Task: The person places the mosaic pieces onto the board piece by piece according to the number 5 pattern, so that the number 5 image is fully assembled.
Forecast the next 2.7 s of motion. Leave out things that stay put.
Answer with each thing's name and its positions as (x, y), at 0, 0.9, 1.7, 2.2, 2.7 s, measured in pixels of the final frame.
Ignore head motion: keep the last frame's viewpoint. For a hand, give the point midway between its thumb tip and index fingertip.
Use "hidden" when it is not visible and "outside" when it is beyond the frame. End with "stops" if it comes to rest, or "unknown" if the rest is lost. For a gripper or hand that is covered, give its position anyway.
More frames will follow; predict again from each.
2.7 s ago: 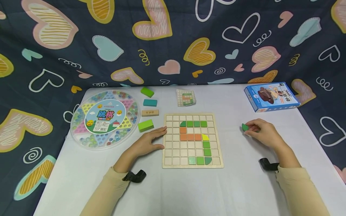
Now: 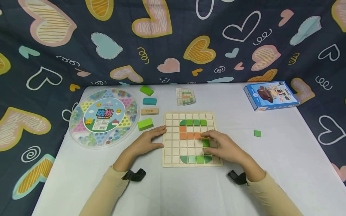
green square mosaic tile: (257, 133) (257, 134) (254, 132) (228, 137) (198, 148)
right hand: (200, 144) (257, 132) (254, 132) (228, 138) (199, 150)

